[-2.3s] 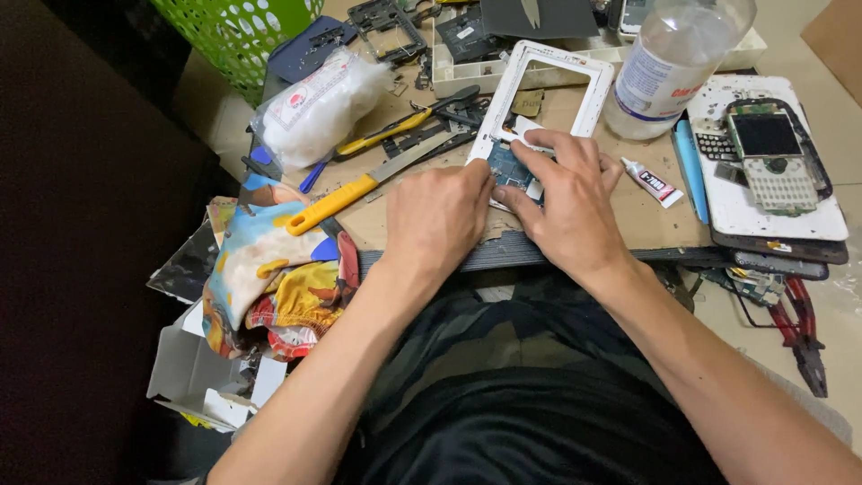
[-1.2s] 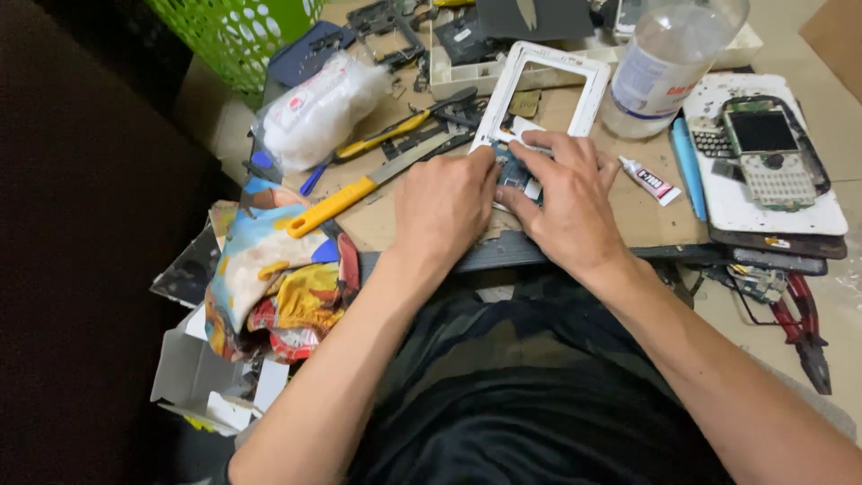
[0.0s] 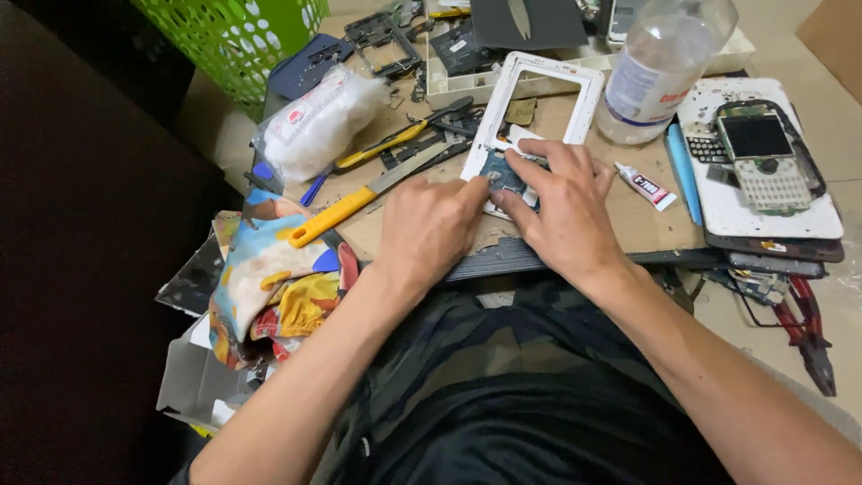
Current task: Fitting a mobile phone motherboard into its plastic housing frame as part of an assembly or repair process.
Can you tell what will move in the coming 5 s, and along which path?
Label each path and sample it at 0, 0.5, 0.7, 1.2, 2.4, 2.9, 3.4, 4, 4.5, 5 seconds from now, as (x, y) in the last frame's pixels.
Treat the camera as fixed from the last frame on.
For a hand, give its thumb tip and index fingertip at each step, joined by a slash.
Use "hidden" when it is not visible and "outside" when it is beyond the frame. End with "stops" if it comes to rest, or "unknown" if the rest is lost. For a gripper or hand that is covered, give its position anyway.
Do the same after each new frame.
metal tweezers with small cotton wad: (490, 178) (471, 199) (468, 196) (467, 197) (464, 202) (473, 183) (476, 177) (480, 169) (479, 170) (474, 180)
left hand: (473, 190)/(472, 201) (480, 192)/(480, 202) (477, 191)/(479, 194) (478, 192)/(482, 196) (479, 195)/(483, 198) (469, 185)/(467, 191) (477, 182)/(466, 191) (472, 177)/(461, 185) (471, 182)/(458, 193) (475, 186)/(465, 190)
right hand: (495, 193)/(506, 155) (496, 193)/(510, 186) (506, 189)/(508, 186) (507, 186)/(503, 180) (499, 192)/(508, 187) (474, 204)/(507, 149) (479, 209)/(504, 152) (476, 209)/(505, 151) (478, 206)/(507, 149) (475, 204)/(511, 138)

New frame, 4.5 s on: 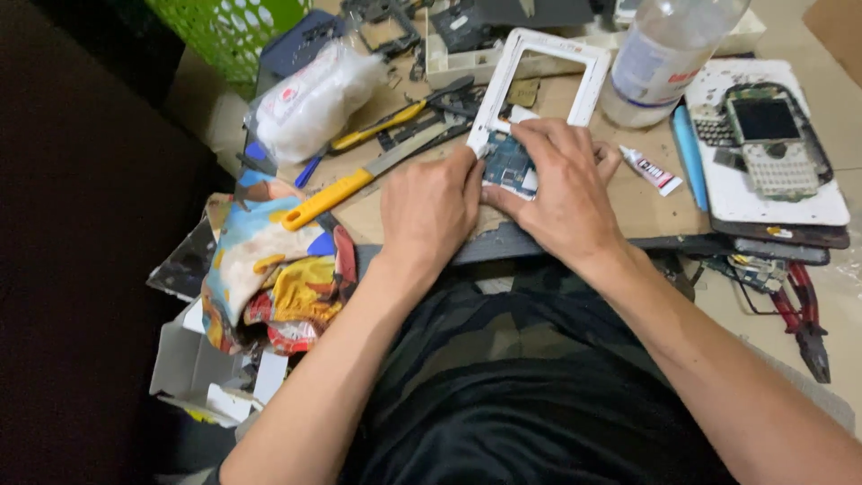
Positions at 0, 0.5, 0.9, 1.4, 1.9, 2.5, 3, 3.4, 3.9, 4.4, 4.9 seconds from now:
metal tweezers with small cotton wad: (482, 154) (477, 163) (468, 188) (469, 186) (472, 183) (490, 165) (485, 170) (485, 165) (476, 178) (476, 184) (476, 189)
left hand: (474, 165)/(461, 177) (479, 170)/(468, 174) (487, 183)/(488, 183) (486, 180)/(489, 178) (482, 178)/(485, 183) (482, 179)/(473, 184) (474, 177)/(469, 188) (480, 176)/(468, 186) (491, 171)/(492, 177) (491, 180)/(498, 179) (498, 187)/(503, 186)
right hand: (481, 191)/(511, 131) (477, 189)/(516, 120) (499, 184)/(502, 170) (517, 174)/(524, 150) (507, 178)/(523, 151) (518, 184)/(523, 136) (502, 177)/(517, 135) (495, 182)/(521, 132) (506, 176)/(505, 142) (518, 177)/(530, 171) (513, 180)/(529, 175)

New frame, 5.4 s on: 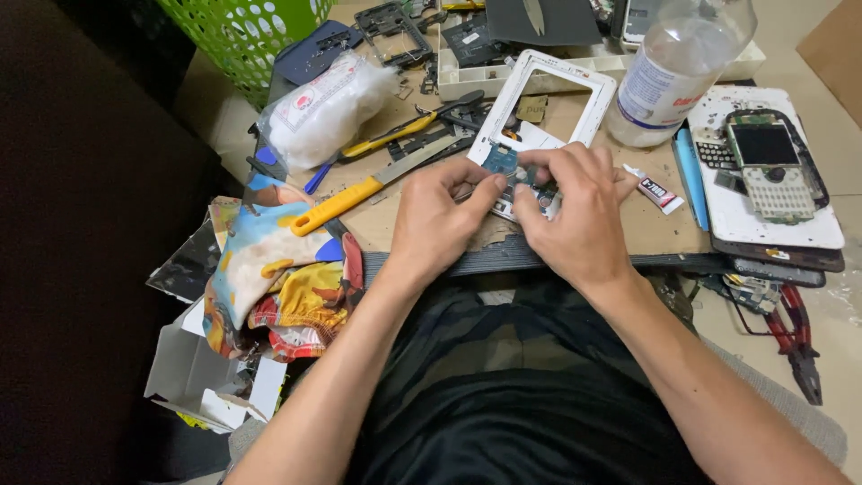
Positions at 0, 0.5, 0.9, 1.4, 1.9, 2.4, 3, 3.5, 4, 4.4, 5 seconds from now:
metal tweezers with small cotton wad: (477, 193) (475, 192) (474, 191) (468, 182) (494, 169) hidden hidden hidden hidden hidden hidden
left hand: (499, 185)/(501, 188) (502, 186)/(504, 183) (502, 186)/(505, 180) (484, 175)/(489, 176) (483, 169)/(482, 177) (490, 174)/(483, 179) (489, 171)/(481, 172) (496, 173)/(486, 178) (491, 177)/(482, 177) (490, 167)/(479, 167) (491, 163)/(478, 163)
right hand: (515, 185)/(521, 164) (534, 170)/(525, 174) (530, 167)/(521, 177) (495, 196)/(532, 146) (496, 199)/(527, 151) stops

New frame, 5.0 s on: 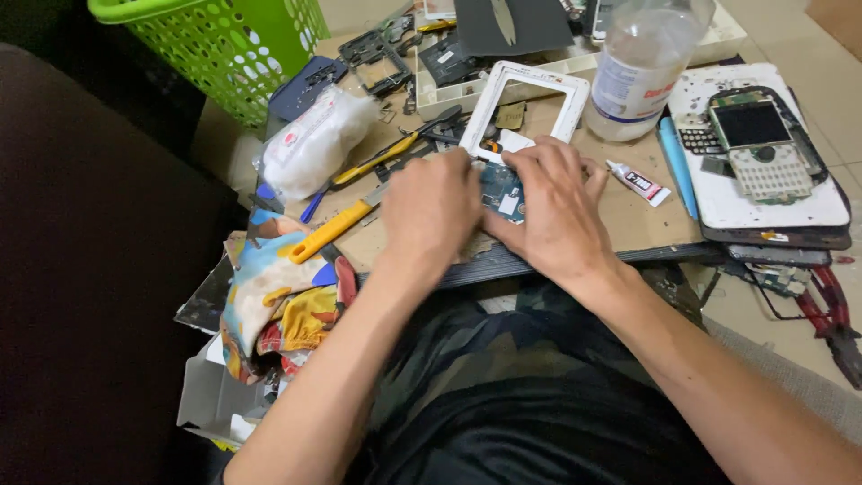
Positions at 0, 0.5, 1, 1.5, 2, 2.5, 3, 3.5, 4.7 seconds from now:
left hand: (472, 176)/(462, 177) (478, 178)/(473, 177) (479, 177)/(479, 178) (459, 175)/(455, 176) (468, 179)/(462, 179) (461, 176)/(454, 181) (458, 183)/(446, 194) (455, 201)/(445, 211) (459, 197)/(449, 204)

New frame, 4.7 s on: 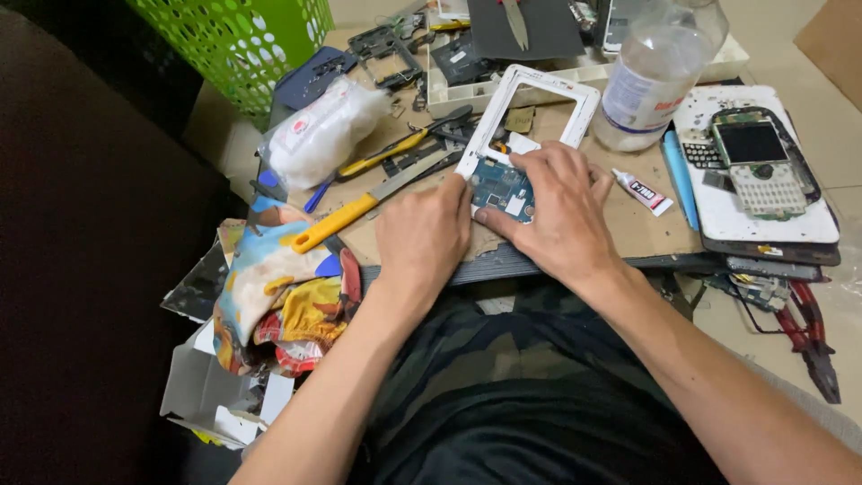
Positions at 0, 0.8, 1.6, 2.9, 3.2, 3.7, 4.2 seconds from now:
left hand: (464, 196)/(454, 202) (461, 195)/(453, 207) (458, 200)/(454, 210) (470, 199)/(465, 209) (463, 193)/(457, 202) (481, 207)/(473, 212) (480, 203)/(474, 202)
right hand: (480, 212)/(513, 161) (481, 215)/(511, 161) (481, 222)/(504, 166) (483, 225)/(506, 166) stops

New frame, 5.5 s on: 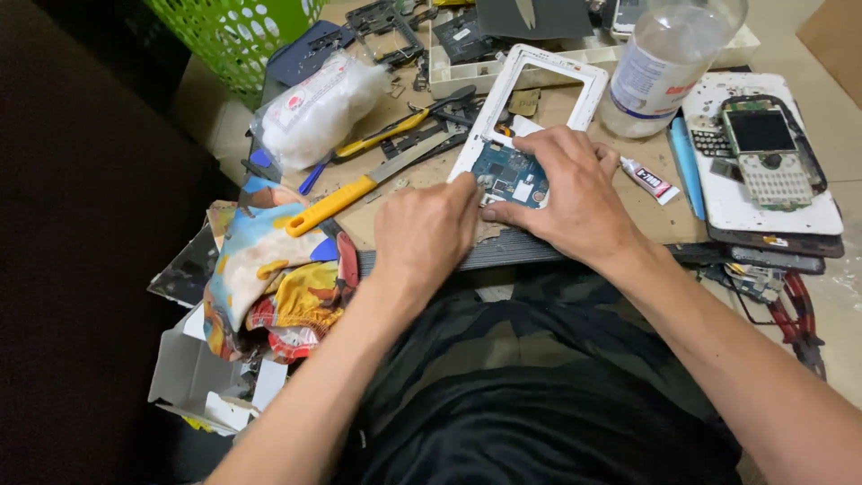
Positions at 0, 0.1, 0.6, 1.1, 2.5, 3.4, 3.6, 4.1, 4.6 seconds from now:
metal tweezers with small cotton wad: hidden (485, 195) (483, 189) (481, 201) (484, 198) (481, 201) (485, 197) (486, 192) (446, 179)
left hand: (472, 194)/(459, 202) (476, 207)/(466, 215) (471, 207)/(467, 216) (468, 211)/(459, 224) (469, 208)/(467, 219) (467, 217)/(459, 225) (469, 214)/(464, 223) (480, 196)/(475, 200) (451, 184)/(449, 187)

